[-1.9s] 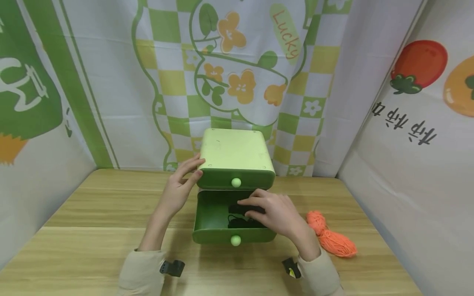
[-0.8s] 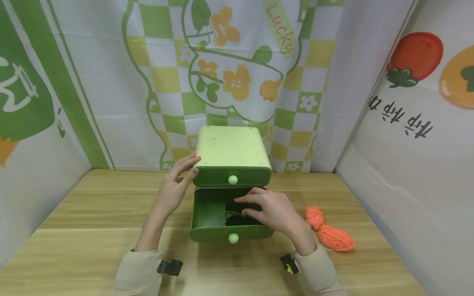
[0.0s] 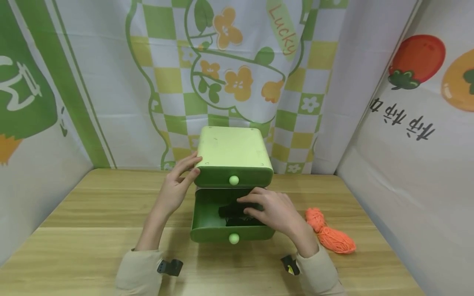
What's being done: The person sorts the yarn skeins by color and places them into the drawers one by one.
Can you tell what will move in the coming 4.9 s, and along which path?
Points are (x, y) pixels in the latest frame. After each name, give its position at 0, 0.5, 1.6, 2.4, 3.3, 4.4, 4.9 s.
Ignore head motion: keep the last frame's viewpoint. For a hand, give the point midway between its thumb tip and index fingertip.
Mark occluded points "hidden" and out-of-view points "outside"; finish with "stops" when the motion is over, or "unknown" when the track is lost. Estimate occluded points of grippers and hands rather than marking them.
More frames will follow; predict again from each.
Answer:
green drawer with round knob: (233, 220) (233, 220) (233, 220) (232, 221) (232, 218) (232, 206) (232, 200)
right hand: (234, 205) (227, 212) (226, 240) (229, 247) (230, 238) (227, 214) (227, 208)

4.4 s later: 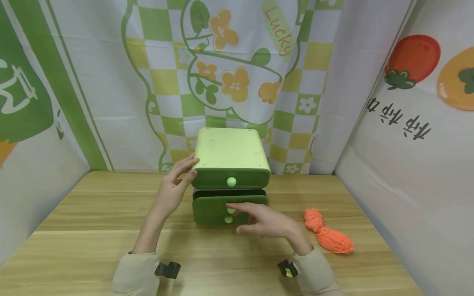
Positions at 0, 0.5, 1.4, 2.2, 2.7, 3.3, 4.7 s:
green drawer with round knob: (230, 207) (230, 201) stops
left hand: (192, 165) (192, 165) (197, 172) stops
right hand: (225, 216) (225, 210) (224, 208) (223, 218) (221, 220) (221, 222) (221, 231)

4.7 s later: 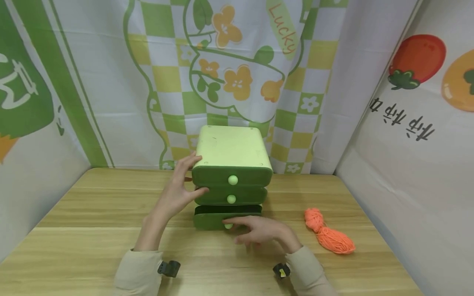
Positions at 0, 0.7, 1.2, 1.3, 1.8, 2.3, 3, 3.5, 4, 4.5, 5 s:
green drawer with round knob: (228, 219) (228, 227) (228, 232) stops
right hand: (222, 230) (224, 244) (224, 255) (224, 255) (226, 252) (228, 242) (245, 218) (255, 207) (267, 197) (276, 192) (283, 193)

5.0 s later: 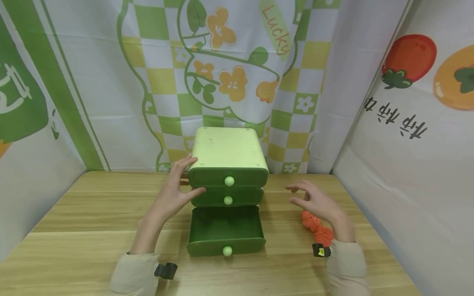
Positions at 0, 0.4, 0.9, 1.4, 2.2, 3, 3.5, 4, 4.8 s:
small round orange yarn skein: (310, 220) (310, 220) (310, 220) (310, 218) (308, 218) (300, 210) (297, 208) (286, 206) (269, 212)
right hand: (280, 193) (282, 197) (287, 202) (294, 214) (292, 214) (284, 202) (281, 201) (270, 201) (252, 207)

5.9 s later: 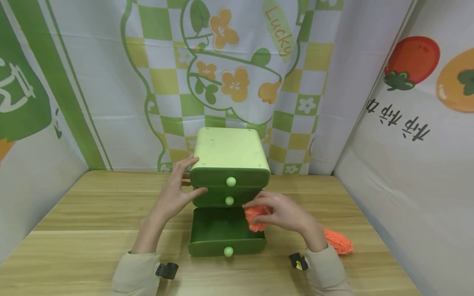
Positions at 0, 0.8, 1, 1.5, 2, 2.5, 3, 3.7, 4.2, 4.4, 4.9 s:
small round orange yarn skein: (257, 217) (250, 224) (248, 225) (239, 229) stops
long orange yarn skein: (337, 242) (337, 242) (337, 242) (337, 242) (337, 242) (337, 242) (337, 242) (337, 242) (337, 242) (334, 255) (334, 253)
right hand: (241, 214) (233, 220) (233, 221) (238, 218) (243, 214) (249, 212) (268, 214) (300, 222) (314, 230) (318, 234) (321, 239)

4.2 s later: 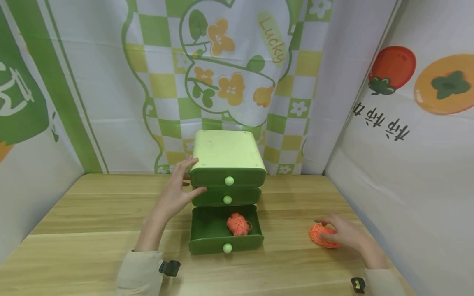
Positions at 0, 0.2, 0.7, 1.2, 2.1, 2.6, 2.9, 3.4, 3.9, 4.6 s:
long orange yarn skein: (326, 236) (326, 236) (326, 236) (325, 237) (319, 232) (308, 227) (299, 224) (280, 218) (260, 217) (240, 220)
right hand: (308, 226) (311, 230) (314, 235) (312, 234) (306, 230) (298, 226) (288, 222) (270, 216) (252, 214) (231, 218)

